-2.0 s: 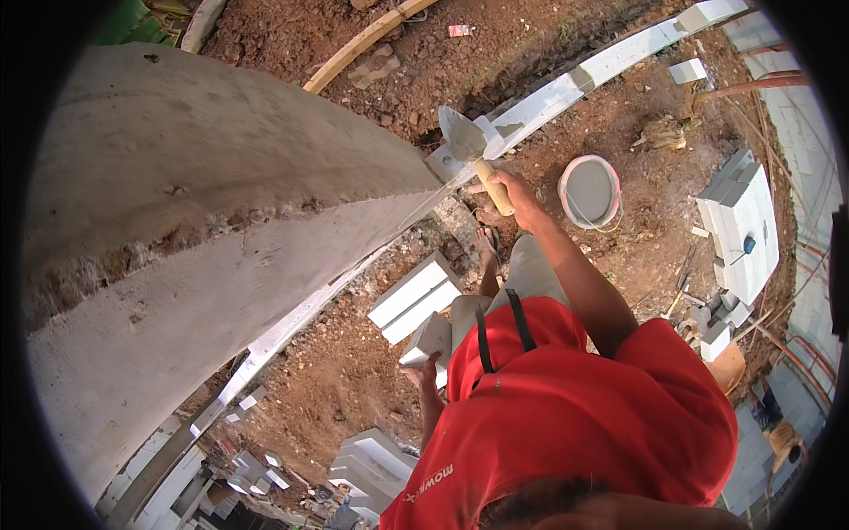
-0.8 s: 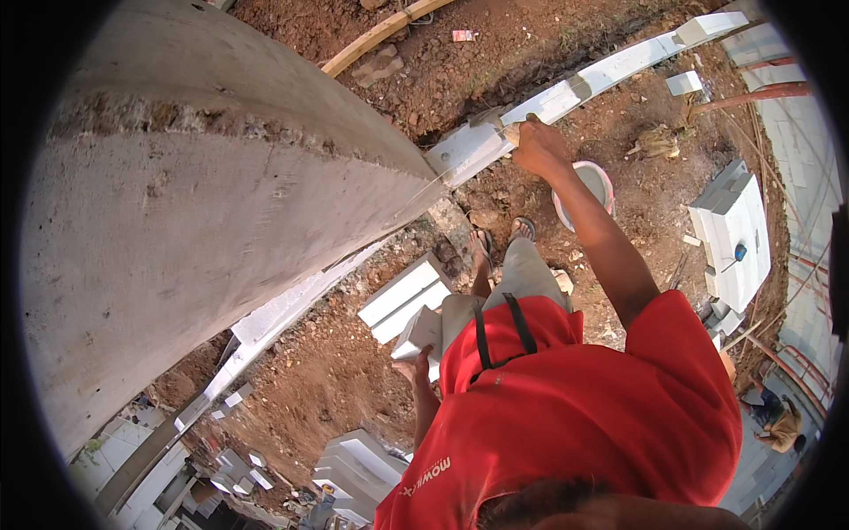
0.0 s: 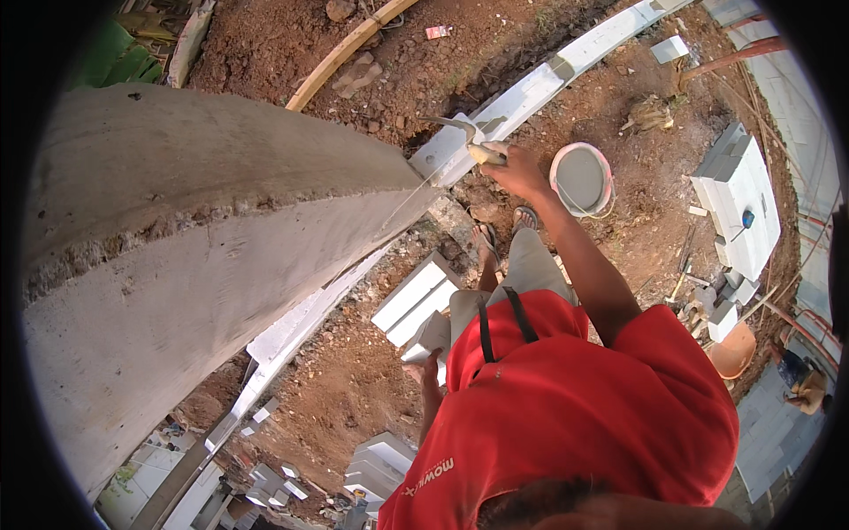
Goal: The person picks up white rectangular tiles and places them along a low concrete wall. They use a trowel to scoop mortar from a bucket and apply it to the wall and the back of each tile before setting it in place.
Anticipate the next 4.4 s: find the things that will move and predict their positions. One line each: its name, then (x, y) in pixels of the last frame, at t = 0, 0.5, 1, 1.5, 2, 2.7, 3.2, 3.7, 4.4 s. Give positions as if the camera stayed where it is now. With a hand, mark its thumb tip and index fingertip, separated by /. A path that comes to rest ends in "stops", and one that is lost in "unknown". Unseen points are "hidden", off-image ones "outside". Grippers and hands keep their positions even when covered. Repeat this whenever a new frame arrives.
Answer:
wooden-handled trowel: (468, 138) (554, 194) (595, 209) (580, 201) (571, 187) (594, 177) (462, 149) (467, 147) (500, 148)
short white block: (427, 339) (421, 317) (443, 295) (447, 292) (443, 299) (447, 290) (451, 323) (482, 357) (456, 333)
left hand: (438, 349)/(407, 363) (429, 328)/(391, 332) (451, 313)/(405, 299) (457, 313)/(411, 298) (451, 319)/(405, 302) (459, 312)/(412, 304) (468, 332)/(429, 344) (497, 363)/(463, 382) (470, 341)/(437, 357)
right hand: (482, 168)/(489, 147) (569, 229)/(570, 229) (592, 220)/(595, 227) (580, 213)/(581, 220) (563, 195)/(564, 205) (606, 204)/(601, 208) (500, 160)/(495, 145) (519, 155)/(517, 139) (512, 157)/(530, 162)

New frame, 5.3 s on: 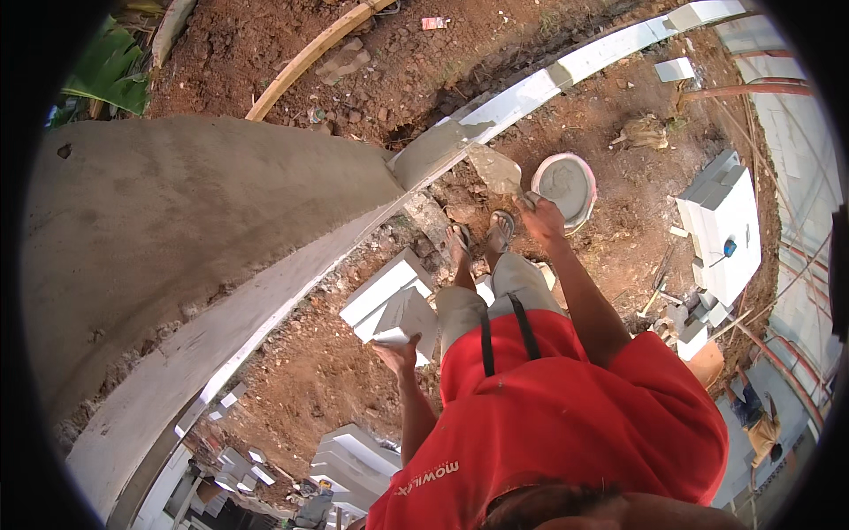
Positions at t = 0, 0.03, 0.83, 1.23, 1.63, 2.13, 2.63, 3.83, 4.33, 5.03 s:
wooden-handled trowel: (504, 178) (508, 174) (581, 221) (581, 221) (551, 204) (559, 214) (563, 198) (591, 210) (589, 211) (566, 202)
short white block: (406, 322) (405, 321) (458, 240) (515, 194) (476, 223) (501, 200) (577, 147) (578, 179) (574, 193) (561, 226)
left hand: (419, 336)/(381, 340) (417, 336)/(379, 339) (439, 256)/(431, 247) (492, 203)/(495, 203) (460, 230)/(455, 233) (480, 205)/(482, 209) (554, 156)/(558, 157) (547, 181)/(559, 184) (548, 192)/(558, 195) (519, 220)/(536, 224)
right hand: (508, 201)/(520, 204) (515, 200)/(525, 204) (580, 234)/(584, 237) (584, 231)/(586, 239) (554, 209)/(560, 215) (575, 224)/(568, 222) (579, 235)/(592, 224) (631, 219)/(618, 234) (632, 226)/(623, 240) (603, 218)/(611, 175)

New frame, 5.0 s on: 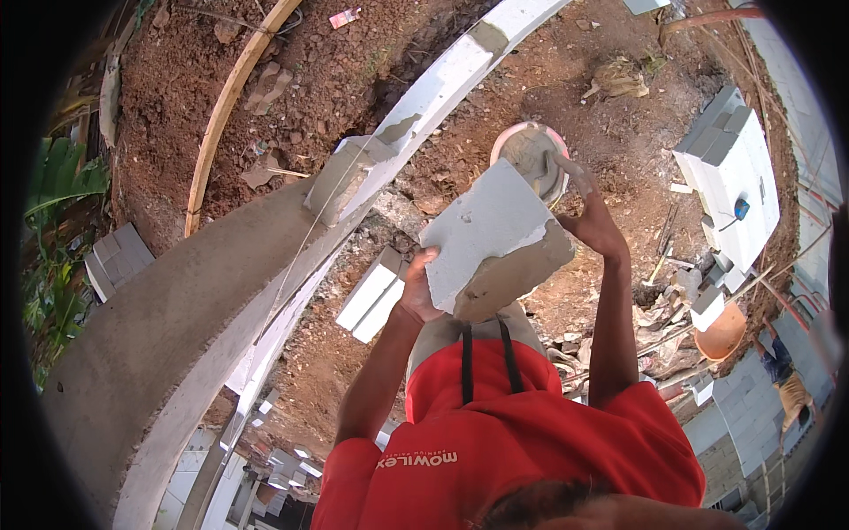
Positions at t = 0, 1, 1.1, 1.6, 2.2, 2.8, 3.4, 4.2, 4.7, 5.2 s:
short white block: (495, 241) (229, 219) (244, 205) (287, 222) (268, 224) (302, 196) (303, 205) (310, 204) (311, 202) (317, 194)
left hand: (432, 251)/(468, 241) (379, 302)/(413, 294) (396, 311)/(418, 307) (419, 335)/(424, 335) (315, 214)/(257, 183) (331, 208)/(282, 161) (333, 189)/(293, 142) (323, 196)/(300, 137) (309, 204)/(273, 151) (322, 197)/(280, 143)
right hand: (556, 218)/(559, 162) (317, 185)/(235, 130) (318, 178)/(249, 127) (335, 214)/(285, 177) (355, 136)/(340, 122) (395, 191)/(397, 173) (521, 268)/(522, 262) (518, 287)/(516, 284) (543, 288)/(540, 282) (553, 278)/(550, 272)

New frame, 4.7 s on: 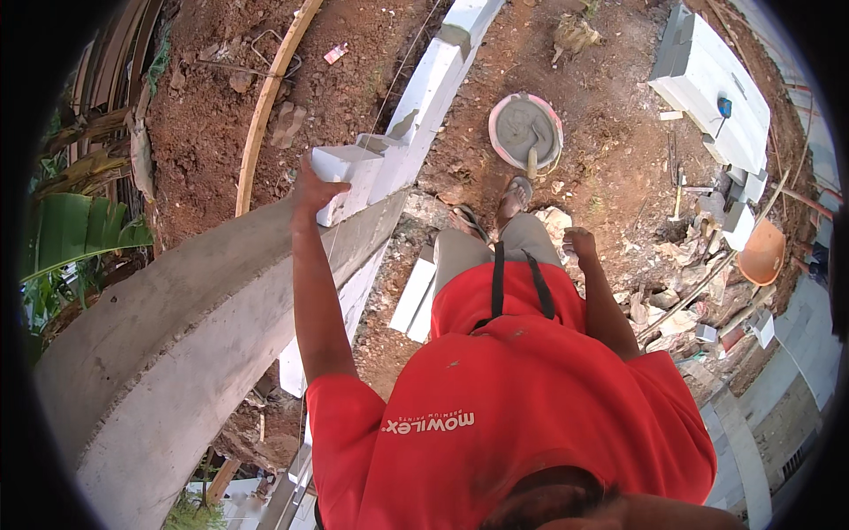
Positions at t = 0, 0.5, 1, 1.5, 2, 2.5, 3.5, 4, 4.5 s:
short white block: (345, 178) (348, 172) (349, 172) (345, 182) (348, 175) (351, 175) (334, 176) (340, 172) (357, 162)
left hand: (344, 187)/(308, 153) (354, 181)/(312, 147) (354, 177)/(315, 142) (344, 119)/(300, 106) (346, 124)/(313, 114) (355, 153)/(316, 129) (329, 174)/(296, 139) (322, 178)/(293, 154) (361, 144)/(338, 110)
right hand: (568, 233)/(564, 229) (572, 218)/(569, 215) (551, 250)/(549, 246) (537, 265)/(535, 262) (538, 261)/(536, 256) (532, 257)/(530, 258) (533, 256)/(527, 256) (525, 261)/(523, 261) (490, 277)/(481, 275)

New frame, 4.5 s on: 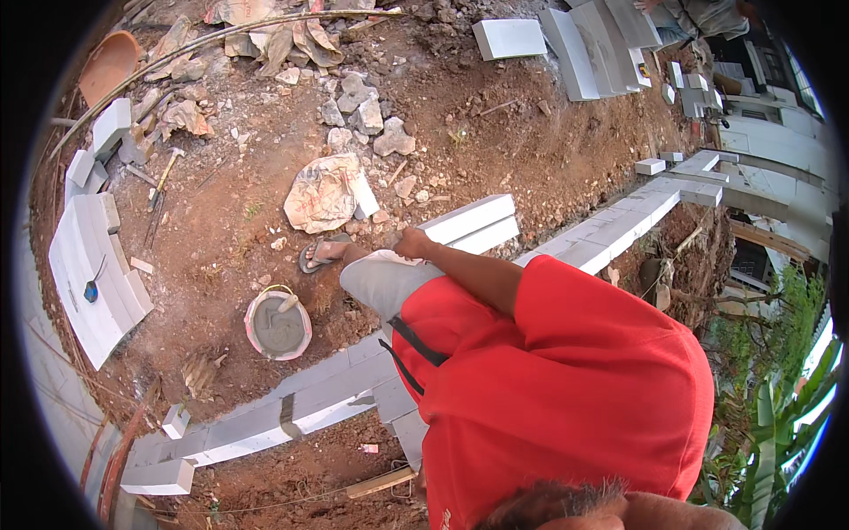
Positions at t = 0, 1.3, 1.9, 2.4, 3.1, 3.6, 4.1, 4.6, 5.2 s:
short white block: (414, 437) (433, 443) (428, 431) (425, 438) (436, 440) (421, 443) (416, 442) (418, 438) (427, 434)
left hand: (402, 444)/(400, 457) (438, 439)/(447, 450) (437, 428)/(437, 446) (409, 474)/(431, 478) (399, 466)/(419, 467) (405, 448)/(421, 458) (403, 443)/(414, 449) (410, 438)/(420, 445) (418, 462)/(428, 457)
right hand: (394, 249)/(401, 253) (407, 224)/(403, 223) (324, 243)/(325, 241) (259, 245)/(261, 243) (275, 284)/(275, 282) (279, 312)/(280, 310) (301, 337)/(302, 334) (287, 276)/(287, 273) (285, 299)/(288, 297)

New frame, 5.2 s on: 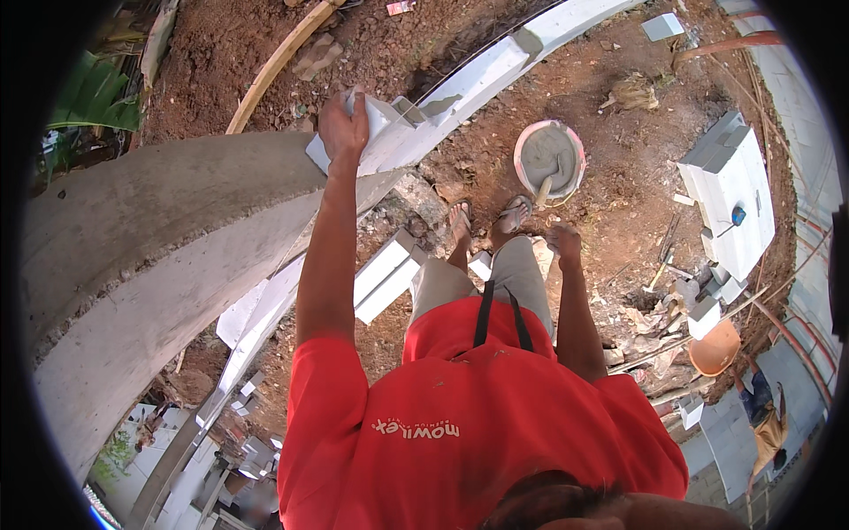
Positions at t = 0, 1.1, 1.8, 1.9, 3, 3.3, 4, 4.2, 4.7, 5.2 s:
short white block: (365, 132) (355, 149) (355, 151) (354, 144) (384, 107) (384, 107) (384, 107) (384, 107) (384, 107) (374, 119)
left hand: (363, 88)/(345, 90) (362, 95)/(351, 103) (359, 100)/(349, 102) (360, 97)/(350, 98) (386, 148)/(367, 135) (390, 229)/(379, 220) (426, 295)/(428, 296) (404, 267)/(408, 270) (405, 252)/(402, 245) (376, 129)/(356, 95)
right hand: (555, 226)/(551, 222) (409, 63)/(417, 80) (577, 124)/(577, 136) (588, 139)/(588, 150) (558, 210)/(561, 219) (528, 159)/(534, 166) (494, 179)/(497, 179) (500, 181)/(505, 181) (500, 187)/(500, 190) (561, 226)/(557, 223)

